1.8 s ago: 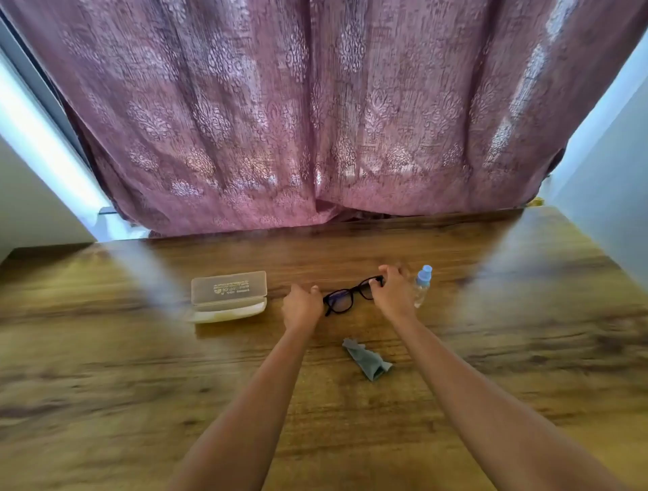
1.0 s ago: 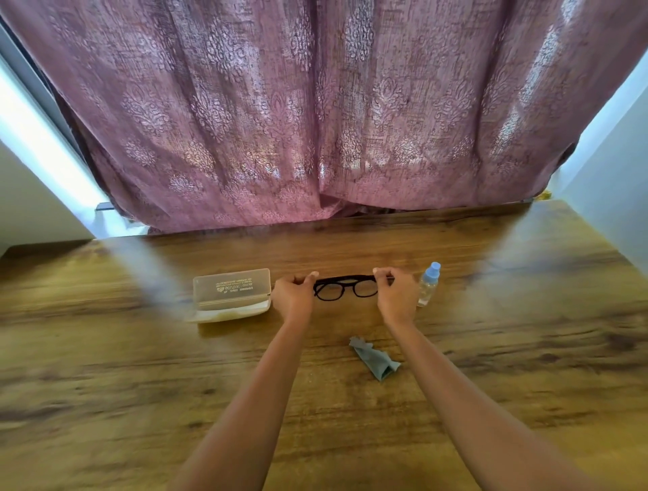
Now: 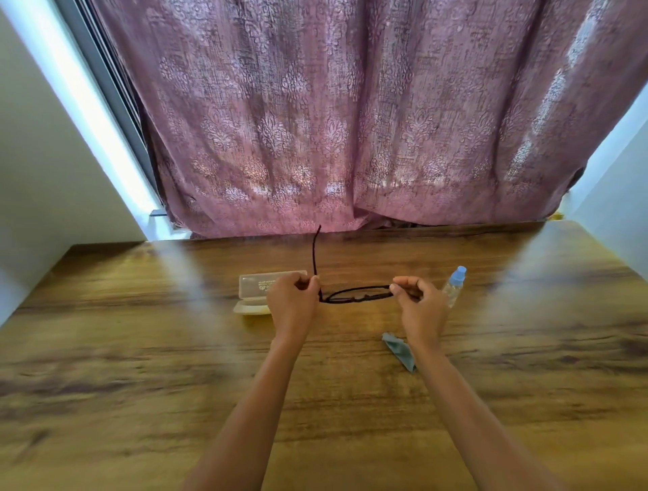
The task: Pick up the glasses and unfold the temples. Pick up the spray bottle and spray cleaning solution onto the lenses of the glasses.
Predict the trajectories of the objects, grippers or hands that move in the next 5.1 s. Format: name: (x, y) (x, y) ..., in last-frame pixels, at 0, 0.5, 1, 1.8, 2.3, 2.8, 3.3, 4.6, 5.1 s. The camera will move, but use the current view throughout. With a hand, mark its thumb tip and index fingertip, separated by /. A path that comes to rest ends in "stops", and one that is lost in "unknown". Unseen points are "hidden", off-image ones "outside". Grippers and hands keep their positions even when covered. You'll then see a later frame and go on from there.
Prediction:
black-framed glasses: (358, 298) (353, 306) (349, 309) (367, 300) (380, 291) (390, 252) (403, 245) (389, 241) (394, 237)
small clear spray bottle with blue top: (454, 286) (454, 286) (454, 286) (454, 286) (454, 286) (454, 286) (453, 286) (407, 256) (401, 262)
left hand: (314, 275)/(318, 289) (307, 292)/(301, 294) (310, 287)/(308, 292) (324, 282)/(308, 275) (343, 282)/(339, 296) (358, 258)/(358, 268) (369, 248)/(373, 267) (358, 238)/(367, 256) (356, 239)/(367, 258)
right hand: (393, 284)/(395, 278) (389, 291)/(389, 284) (378, 298)/(381, 291) (402, 276)/(404, 276) (408, 266)/(410, 268) (461, 268)/(462, 260) (444, 286)/(456, 279) (388, 263)/(390, 231) (385, 269)/(383, 241)

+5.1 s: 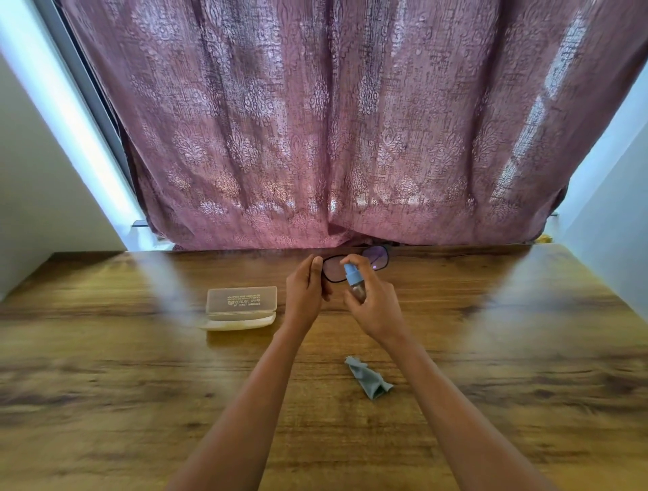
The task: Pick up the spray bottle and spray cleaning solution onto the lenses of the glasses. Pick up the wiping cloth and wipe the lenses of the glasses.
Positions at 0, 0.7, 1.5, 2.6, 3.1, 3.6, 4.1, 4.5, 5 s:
black-framed glasses: (354, 256) (351, 257) (360, 270) (355, 279) (345, 291) (324, 305) (327, 304) (334, 293) (338, 282)
small clear spray bottle with blue top: (356, 282) (390, 265) (415, 288) (419, 313) stops
grey wiping cloth: (369, 379) (369, 379) (369, 379) (369, 379) (369, 379) (357, 372) (351, 356) (323, 301) (317, 308)
left hand: (316, 257)/(325, 277) (310, 257)/(319, 278) (321, 269)/(328, 289) (318, 279)/(324, 296) (305, 289)/(311, 307) (285, 300)/(290, 322) (288, 298)/(292, 321) (294, 286)/(302, 310) (300, 280)/(305, 305)
right hand: (344, 289)/(341, 261) (376, 270)/(381, 239) (407, 288)/(415, 280) (418, 318)/(443, 305) (371, 351)/(370, 350) (358, 371)/(362, 366) (348, 346)/(355, 357) (315, 306)/(321, 292) (311, 307)/(313, 288)

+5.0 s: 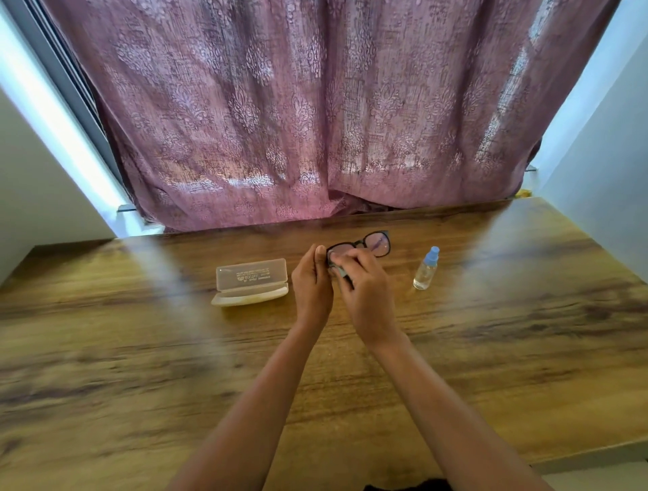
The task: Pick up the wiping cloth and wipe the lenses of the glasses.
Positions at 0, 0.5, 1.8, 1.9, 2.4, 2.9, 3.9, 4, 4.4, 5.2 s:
black-framed glasses: (358, 244) (361, 243) (360, 237) (356, 238) (360, 238) (359, 233) (357, 239) (357, 236) (342, 239) (349, 236)
grey wiping cloth: (340, 270) (366, 253) (331, 266) (347, 250) (345, 248) (332, 260) (330, 264) (331, 258) (393, 232) (380, 240)
left hand: (320, 246)/(329, 269) (325, 245)/(333, 265) (319, 243)/(327, 264) (317, 243)/(327, 264) (319, 243)/(330, 262) (319, 239)/(327, 260) (318, 240)/(327, 261) (317, 240)/(326, 259) (298, 238)/(309, 255) (306, 234)/(318, 252)
right hand: (335, 270)/(335, 252) (359, 251)/(359, 239) (330, 267)/(328, 249) (346, 258)/(345, 239) (342, 255)/(342, 240) (336, 264)/(334, 243) (329, 259)/(330, 244) (333, 258)/(333, 242) (392, 225)/(398, 211) (374, 240)/(379, 224)

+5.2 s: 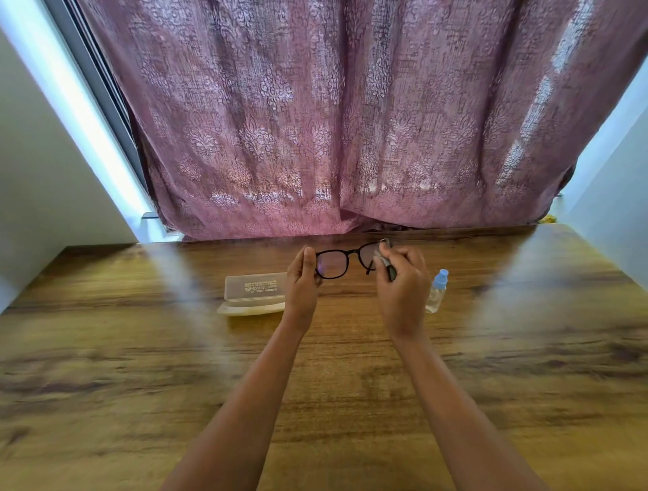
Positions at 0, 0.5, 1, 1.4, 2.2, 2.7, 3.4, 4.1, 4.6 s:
black-framed glasses: (352, 253) (353, 256) (350, 254) (351, 256) (348, 259) (352, 260) (347, 257) (336, 270) (319, 262)
grey wiping cloth: (384, 259) (364, 266) (377, 265) (379, 264) (380, 271) (383, 270) (386, 261) (404, 318) (395, 338)
left hand: (310, 249)/(321, 268) (313, 249)/(324, 268) (307, 248)/(318, 268) (307, 249)/(319, 268) (304, 253)/(316, 274) (308, 252)/(318, 274) (302, 249)/(313, 270) (294, 264)/(301, 283) (279, 257)/(290, 277)
right hand: (378, 259)/(384, 243) (359, 265)/(362, 249) (371, 265)/(375, 247) (374, 266)/(377, 247) (374, 269)/(377, 251) (378, 265)/(381, 249) (381, 261)/(385, 245) (402, 308)/(407, 298) (394, 293)/(399, 277)

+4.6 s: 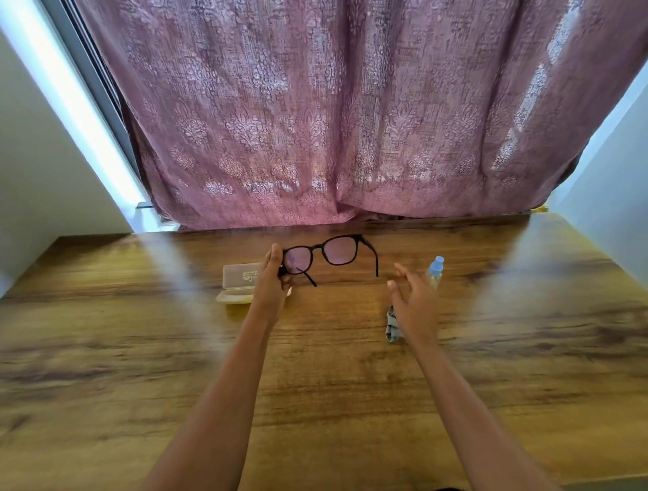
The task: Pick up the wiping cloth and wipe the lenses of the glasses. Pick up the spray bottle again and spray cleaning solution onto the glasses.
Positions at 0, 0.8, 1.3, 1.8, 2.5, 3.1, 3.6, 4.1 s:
black-framed glasses: (317, 249) (320, 238) (322, 238) (310, 234) (326, 233) (337, 224) (345, 229) (350, 230)
small clear spray bottle with blue top: (433, 274) (433, 274) (433, 274) (433, 274) (430, 272) (387, 252) (352, 244) (346, 249)
left hand: (277, 244)/(289, 264) (304, 220)/(301, 206) (303, 231)/(303, 221) (287, 236)/(288, 228) (300, 238)/(295, 236) (307, 230)/(304, 225) (318, 232)/(316, 230) (317, 236)/(318, 231)
right hand: (391, 280)/(395, 264) (387, 231)/(373, 243) (378, 235)/(365, 246) (433, 221)/(426, 221) (424, 279)/(435, 274) (375, 263)/(384, 236) (341, 253)/(343, 217) (335, 260)/(334, 222)

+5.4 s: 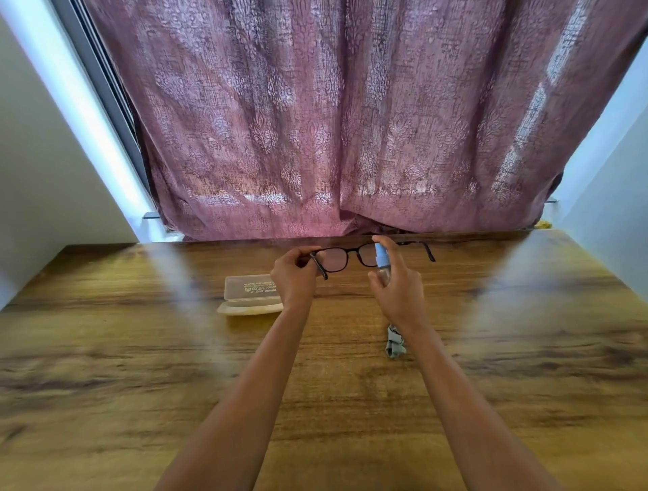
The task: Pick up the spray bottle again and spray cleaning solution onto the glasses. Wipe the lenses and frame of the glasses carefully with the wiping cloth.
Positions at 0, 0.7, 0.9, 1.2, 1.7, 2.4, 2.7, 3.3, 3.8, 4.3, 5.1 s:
black-framed glasses: (352, 252) (351, 257) (353, 260) (356, 262) (358, 263) (352, 272) (350, 268) (361, 257) (364, 252) (367, 251) (380, 249)
small clear spray bottle with blue top: (384, 265) (403, 280) (426, 291) (438, 300) stops
grey wiping cloth: (395, 342) (395, 342) (395, 342) (395, 342) (395, 342) (394, 332) (386, 329) (338, 279) (333, 270) (356, 265) (346, 270)
left hand: (324, 251)/(320, 249) (318, 261)/(318, 259) (320, 265)/(321, 263) (323, 267)/(323, 266) (325, 268)/(327, 264) (320, 276)/(319, 272) (315, 275)/(316, 272) (326, 271)/(327, 265) (327, 260)/(327, 254) (333, 260)/(331, 255) (331, 260)/(332, 253)
right hand: (374, 270)/(376, 238) (391, 283)/(396, 280) (413, 291)/(426, 281) (430, 304)/(444, 289) (436, 305)/(447, 292) (382, 333)/(394, 319) (383, 327)/(380, 317) (344, 281)/(342, 263) (339, 276)/(338, 257) (353, 262)/(355, 263) (343, 260)/(344, 259)

